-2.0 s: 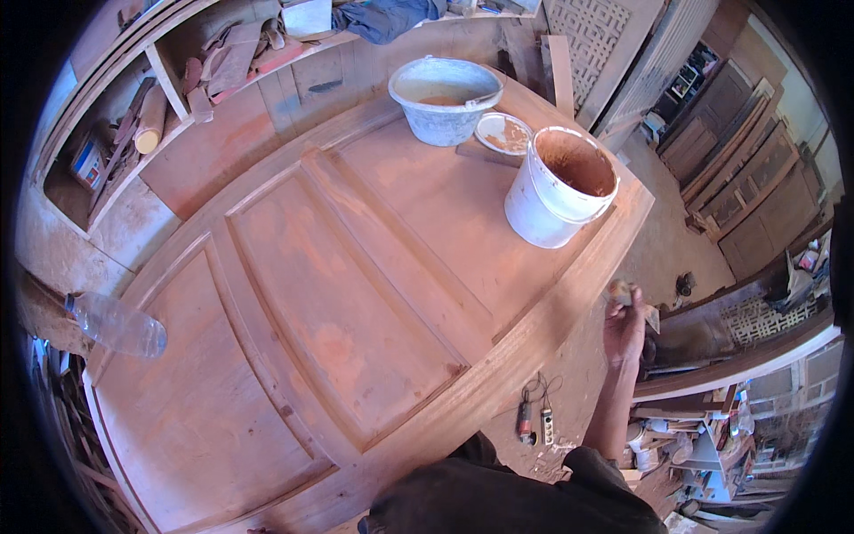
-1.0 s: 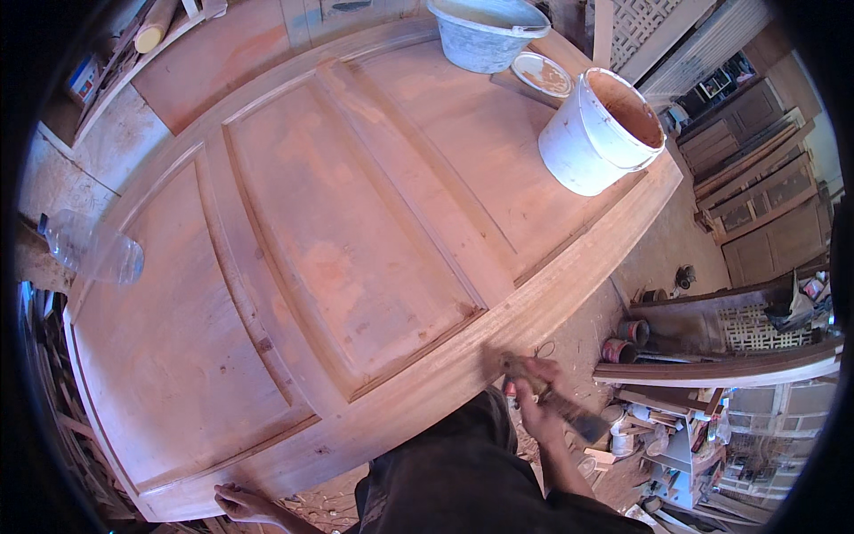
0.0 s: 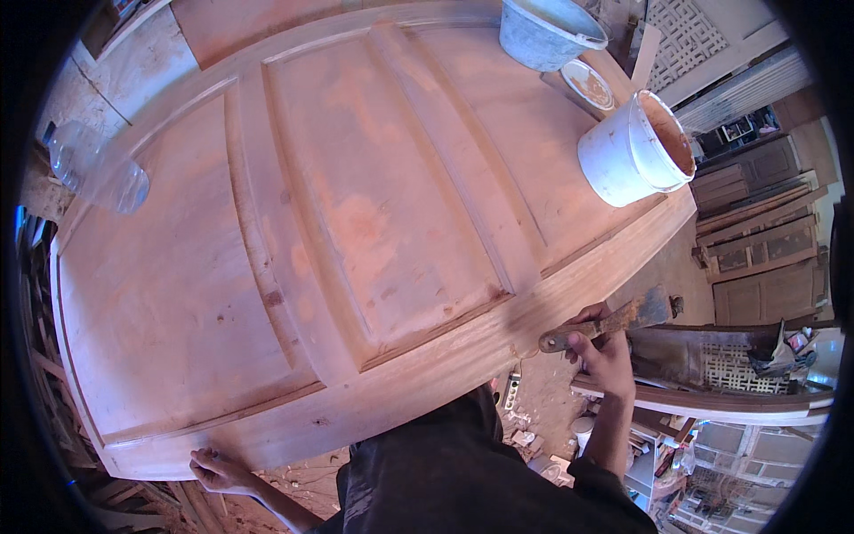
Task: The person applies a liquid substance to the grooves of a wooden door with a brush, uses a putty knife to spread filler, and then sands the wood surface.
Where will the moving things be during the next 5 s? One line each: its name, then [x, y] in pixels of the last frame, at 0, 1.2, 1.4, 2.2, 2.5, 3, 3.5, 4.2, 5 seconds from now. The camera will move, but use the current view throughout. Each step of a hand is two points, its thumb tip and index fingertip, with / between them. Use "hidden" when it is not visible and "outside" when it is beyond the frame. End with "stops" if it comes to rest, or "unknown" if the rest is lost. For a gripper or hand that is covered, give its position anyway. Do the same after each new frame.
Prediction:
putty knife with wooden handle: [607, 324] [550, 389] [570, 388] [619, 316] [591, 354] [540, 327] [621, 310] [619, 319] [598, 335]
right hand: [571, 337]/[579, 324] [532, 372]/[550, 358] [545, 371]/[554, 354] [604, 315]/[599, 308] [570, 339]/[575, 330] [553, 329]/[556, 310] [596, 309]/[593, 312] [625, 308]/[614, 310] [589, 316]/[595, 298]

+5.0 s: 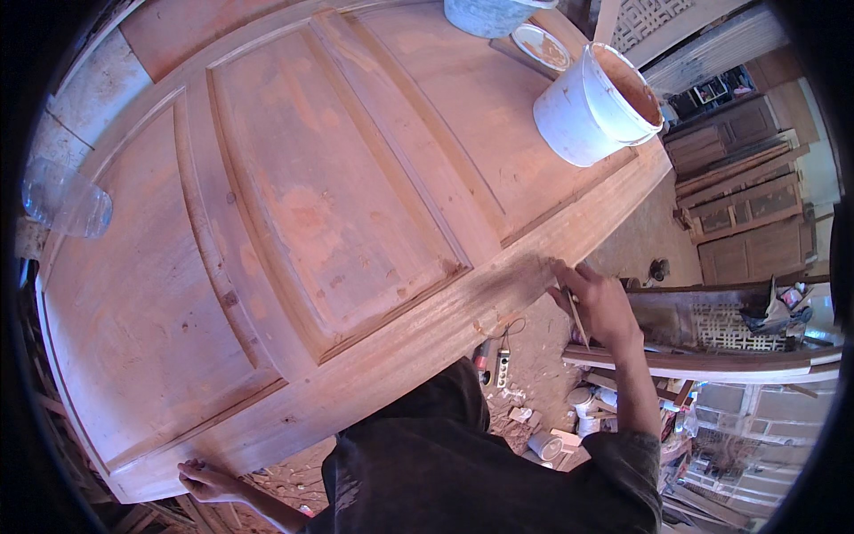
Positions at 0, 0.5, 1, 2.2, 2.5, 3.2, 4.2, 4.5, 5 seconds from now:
putty knife with wooden handle: [571, 304] [598, 290] [603, 302] [615, 236] [581, 241] [477, 343] [437, 346] [430, 352] [419, 334]
left hand: [178, 467]/[189, 461] [177, 467]/[193, 464] [175, 461]/[191, 459] [176, 463]/[194, 462] [179, 463]/[197, 464] [407, 420]/[372, 353] [374, 380]/[378, 331] [371, 366]/[389, 343] [288, 315]/[317, 307]
right hand: [558, 285]/[563, 265] [586, 274]/[578, 271] [588, 290]/[583, 285] [588, 224]/[588, 222] [599, 230]/[576, 228] [493, 314]/[453, 325] [445, 318]/[415, 336] [428, 319]/[404, 340] [391, 328]/[387, 330]

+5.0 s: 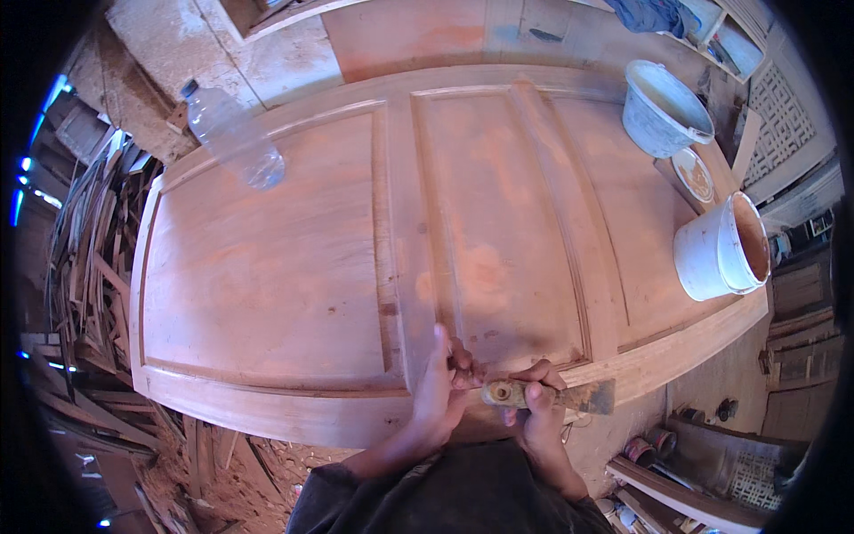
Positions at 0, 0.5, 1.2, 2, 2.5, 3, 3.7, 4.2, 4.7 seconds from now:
putty knife with wooden handle: [547, 395] [545, 409] [557, 413] [669, 378] [629, 388] [637, 377] [605, 404] [626, 390] [677, 419]
left hand: [448, 344]/[473, 347] [471, 362]/[480, 374] [489, 445]/[487, 394] [296, 405]/[303, 382] [296, 410]/[301, 394] [294, 407]/[301, 396] [289, 408]/[298, 402] stops
right hand: [533, 384]/[522, 385] [498, 409]/[507, 394] [542, 420]/[553, 406] [658, 386]/[675, 385] [623, 394]/[632, 391] [634, 380]/[659, 378] [604, 409]/[628, 397] [609, 405]/[634, 396] [681, 412]/[683, 422]

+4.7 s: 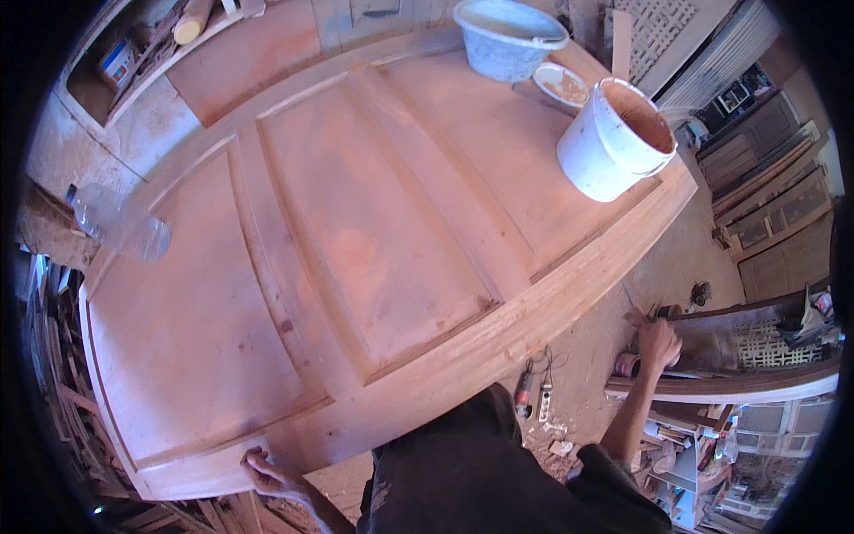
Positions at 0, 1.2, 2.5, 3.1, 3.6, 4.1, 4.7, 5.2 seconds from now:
putty knife with wooden handle: [643, 324] [311, 435] [141, 473] [130, 466] [154, 481] [155, 450] [172, 449] [172, 467]
left hand: [247, 455]/[260, 451] [261, 463]/[261, 460] [271, 524]/[273, 518] [297, 533]/[298, 528] [329, 531]/[332, 526] [335, 524]/[341, 519] [300, 511]/[306, 506] [300, 507]/[305, 504]
right hand: [643, 316]/[652, 325] [334, 442]/[309, 434] [147, 482]/[142, 476] [134, 470]/[130, 466] [154, 485]/[151, 480] [163, 461]/[153, 450] [179, 460]/[169, 450] [185, 478]/[170, 469]

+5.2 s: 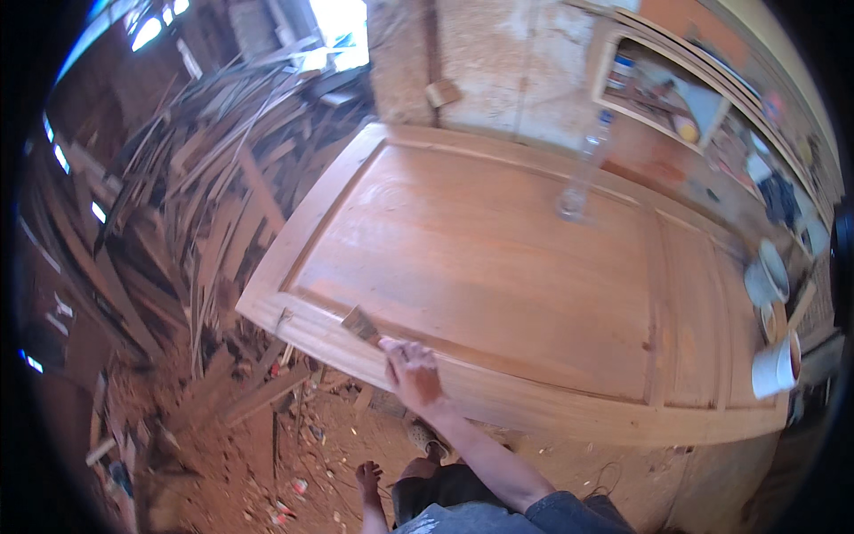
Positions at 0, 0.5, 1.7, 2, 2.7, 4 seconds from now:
putty knife with wooden handle: [382, 343] [583, 369] [603, 375] stops
blue-grey plastic bucket: [766, 276] [766, 276] [766, 276] [763, 274] [736, 277] [533, 272]
left hand: [367, 461]/[371, 462] [413, 450]/[415, 448] [449, 451]/[443, 448] [470, 479]/[459, 475] [452, 475]/[439, 481] outside
right hand: [393, 366]/[389, 345] [565, 395]/[577, 375] [732, 321]/[731, 316] [771, 263]/[781, 252] [750, 282]/[749, 279] [555, 289]/[552, 280]

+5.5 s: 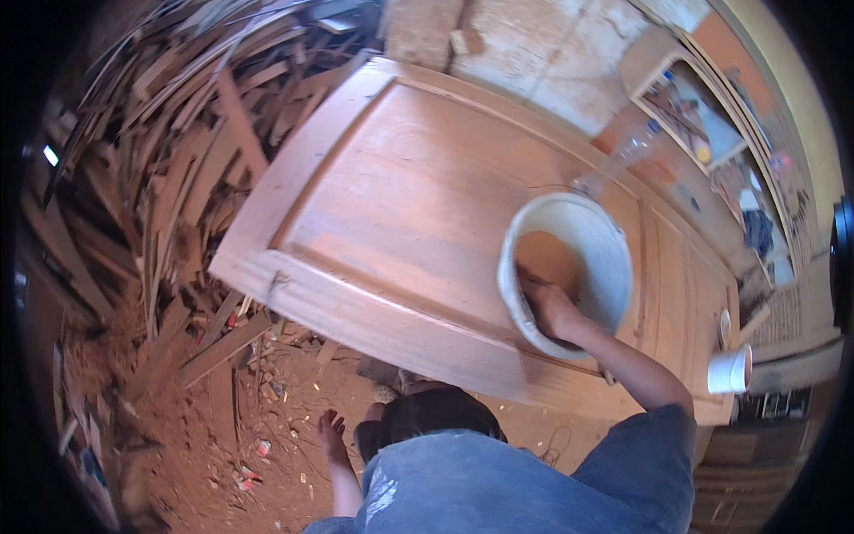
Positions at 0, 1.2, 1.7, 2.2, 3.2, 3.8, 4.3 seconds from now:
left hand: [320, 414]/[327, 411] [284, 378]/[289, 380] [270, 357]/[277, 360] [274, 348]/[281, 351] [258, 331]/[267, 332] [228, 254]/[224, 246] [252, 249]/[241, 237]
right hand: [524, 304]/[513, 285] [509, 240]/[506, 263] [312, 240]/[309, 265] [306, 239]/[304, 269] [333, 235]/[329, 257] [357, 238]/[356, 260] [357, 241]/[356, 261]

